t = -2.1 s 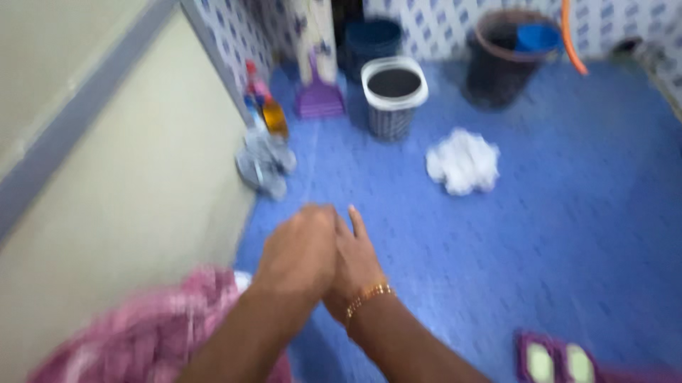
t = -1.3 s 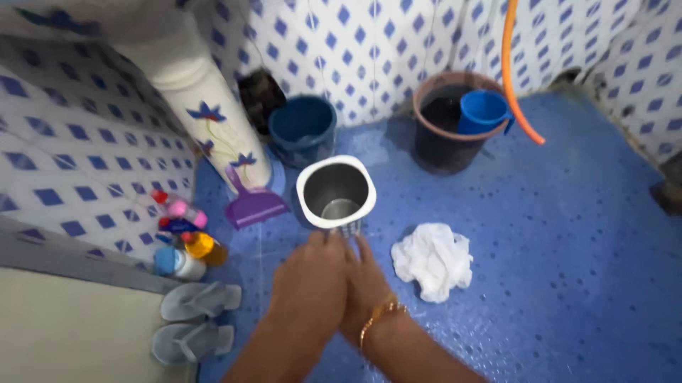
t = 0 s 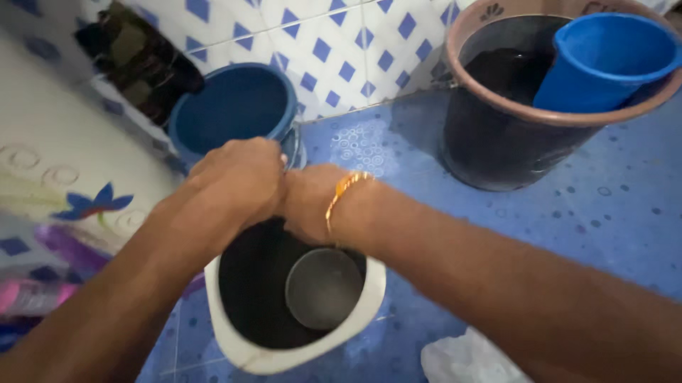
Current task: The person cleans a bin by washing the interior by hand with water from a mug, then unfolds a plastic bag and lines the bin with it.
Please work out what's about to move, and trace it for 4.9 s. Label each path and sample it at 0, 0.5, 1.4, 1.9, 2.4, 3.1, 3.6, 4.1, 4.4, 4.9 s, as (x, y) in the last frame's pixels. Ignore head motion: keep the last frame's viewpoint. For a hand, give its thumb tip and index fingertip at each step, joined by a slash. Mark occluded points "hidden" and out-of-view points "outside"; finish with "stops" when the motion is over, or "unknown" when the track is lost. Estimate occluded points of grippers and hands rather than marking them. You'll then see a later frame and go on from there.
gray polka-dot bin with white rim: (295, 285) (281, 279) (307, 222) (353, 209) (367, 207) (372, 200) (370, 198) (345, 184) (401, 123) (403, 163)
left hand: (276, 182)/(265, 177) (285, 238)/(315, 223) (352, 309)/(344, 258) (347, 278)/(347, 248) (335, 271)/(334, 247) (367, 266)/(360, 239) (378, 252)/(362, 250) (314, 288)/(316, 261) (343, 214)/(368, 184) (362, 160)/(408, 137)
right hand: (289, 228)/(280, 213) (326, 232)/(314, 223) (390, 255)/(374, 230) (375, 272)/(368, 242) (403, 260)/(390, 231) (393, 227)/(396, 228) (412, 189)/(443, 203) (407, 209)/(402, 190) (456, 173)/(449, 152) (453, 147)/(478, 137)

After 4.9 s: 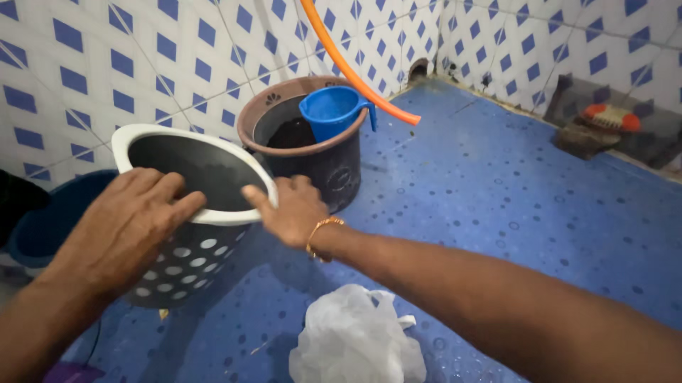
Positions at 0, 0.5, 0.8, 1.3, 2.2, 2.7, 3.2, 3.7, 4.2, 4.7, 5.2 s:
gray polka-dot bin with white rim: (194, 213) (47, 227) (48, 219) (62, 185) (66, 213) (219, 238) (212, 232) (205, 217) stops
left hand: (163, 219)/(195, 197) (155, 181)/(135, 136) (182, 176)/(181, 162) (207, 178)/(206, 169) (205, 180)/(187, 126) (179, 282)/(181, 259) (200, 295)/(190, 257) (233, 208)/(227, 188) (266, 184)/(261, 174) (321, 146)/(320, 127) (325, 149)/(328, 128)
right hand: (245, 196)/(275, 186) (157, 201)/(171, 193) (168, 188)/(163, 183) (194, 183)/(184, 181) (164, 200)/(168, 172) (223, 266)/(207, 250) (237, 276)/(217, 265) (238, 177)/(243, 174) (296, 141)/(304, 146) (344, 123)/(360, 109) (364, 105)/(382, 111)

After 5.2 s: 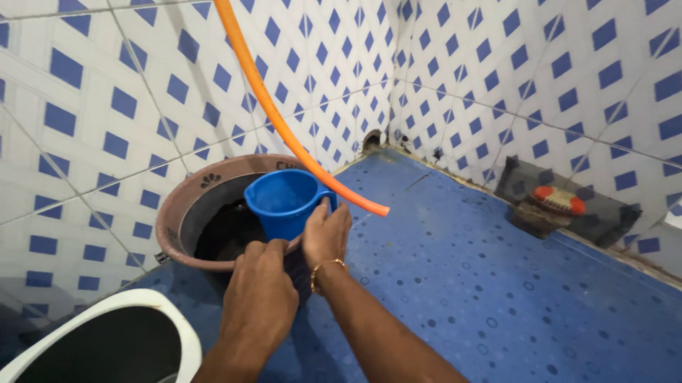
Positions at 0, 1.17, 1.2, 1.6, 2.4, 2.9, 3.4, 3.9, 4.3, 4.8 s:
blue plastic mug: (286, 202) (245, 196) (235, 198) (224, 224) (247, 235) (184, 193) (119, 300) (101, 342) (96, 339) (175, 237)
left hand: (280, 270)/(284, 239) (264, 264)/(263, 253) (260, 266)/(256, 255) (181, 293)/(185, 266) (209, 249)/(218, 220) (109, 298)/(117, 289) (51, 381)/(48, 367) (98, 380)/(104, 382) (88, 376)/(98, 377) (109, 365)/(123, 349)
right hand: (325, 197)/(344, 199) (268, 200)/(278, 175) (259, 199)/(268, 173) (237, 227)/(240, 203) (263, 213)/(253, 201) (203, 150)/(203, 128) (107, 242)/(87, 208) (107, 291)/(38, 282) (74, 322)/(19, 318) (213, 227)/(221, 203)

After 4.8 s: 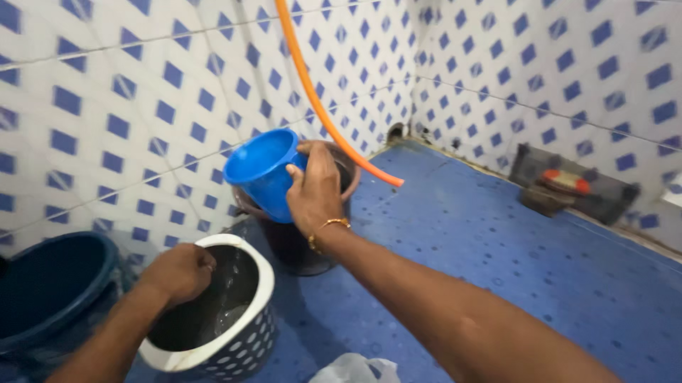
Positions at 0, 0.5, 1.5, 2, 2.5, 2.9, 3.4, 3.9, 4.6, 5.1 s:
gray polka-dot bin with white rim: (211, 311) (211, 311) (202, 301) (208, 319) (202, 325) (203, 327) (197, 317) (200, 314) (208, 323) (218, 315)
blue plastic mug: (266, 172) (304, 171) (299, 191) stops
left hand: (206, 274)/(212, 267) (265, 243)/(270, 233) (218, 285)/(223, 275) (195, 289)/(197, 284) (239, 369)/(237, 375) (251, 320)/(235, 288) (266, 313)/(261, 307) (276, 299)/(278, 298) outside/(256, 359) outside/(279, 335)
right hand: (289, 169)/(296, 152) (311, 212)/(326, 198) (250, 287)/(273, 270) (256, 271)/(259, 254) (260, 288)/(232, 240) (260, 290)/(240, 246) (241, 286)/(241, 244) (248, 291)/(239, 240) (246, 285)/(247, 265) (262, 270)/(279, 267)

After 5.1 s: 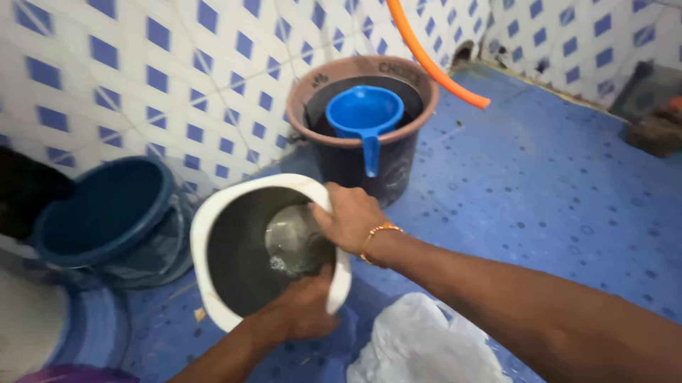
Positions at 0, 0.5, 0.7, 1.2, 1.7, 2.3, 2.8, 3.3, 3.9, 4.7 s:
gray polka-dot bin with white rim: (272, 253) (243, 251) (235, 266) (251, 238) (243, 242) (252, 240) (244, 239) (242, 236) (258, 243) (246, 263)
left hand: (339, 324)/(334, 276) (299, 280)/(297, 284) (298, 271)/(290, 270) (281, 230)/(269, 226) (283, 263)/(272, 251) (279, 294)/(264, 308) (296, 282)/(296, 257) (288, 297)/(290, 277) (296, 305)/(305, 274) (295, 257)/(290, 256)
right hand: (317, 208)/(334, 205) (302, 238)/(309, 216) (287, 280)/(283, 252) (310, 234)/(318, 221) (296, 247)/(305, 227) (307, 226)/(311, 204) (294, 231)/(314, 206) (293, 229)/(306, 208) (302, 243)/(315, 202) (297, 248)/(301, 216)

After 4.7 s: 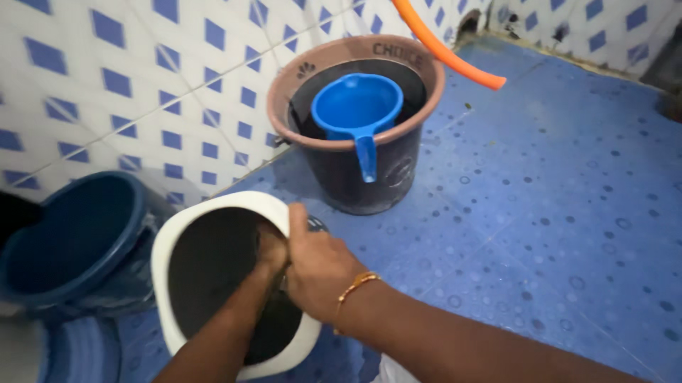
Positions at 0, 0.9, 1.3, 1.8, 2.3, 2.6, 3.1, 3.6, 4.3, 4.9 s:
gray polka-dot bin with white rim: (238, 284) (240, 277) (234, 269) (249, 277) (224, 265) (224, 277) (244, 260) (242, 258) stops
left hand: (299, 256)/(294, 255) (322, 253)/(319, 244) (290, 297)/(291, 302) (320, 323)/(317, 294) (274, 337)/(275, 311) (307, 308)/(300, 294) (265, 344)/(276, 316) (289, 280)/(283, 277) (302, 261)/(294, 249) (296, 238)/(261, 216)
right hand: (297, 263)/(300, 224) (303, 264)/(313, 202) (296, 249)/(316, 183) (303, 237)/(301, 180) (288, 253)/(302, 216) (287, 272)/(312, 248) (295, 247)/(307, 209) (305, 237)/(317, 223) (307, 238)/(316, 215) (312, 239)/(323, 220)

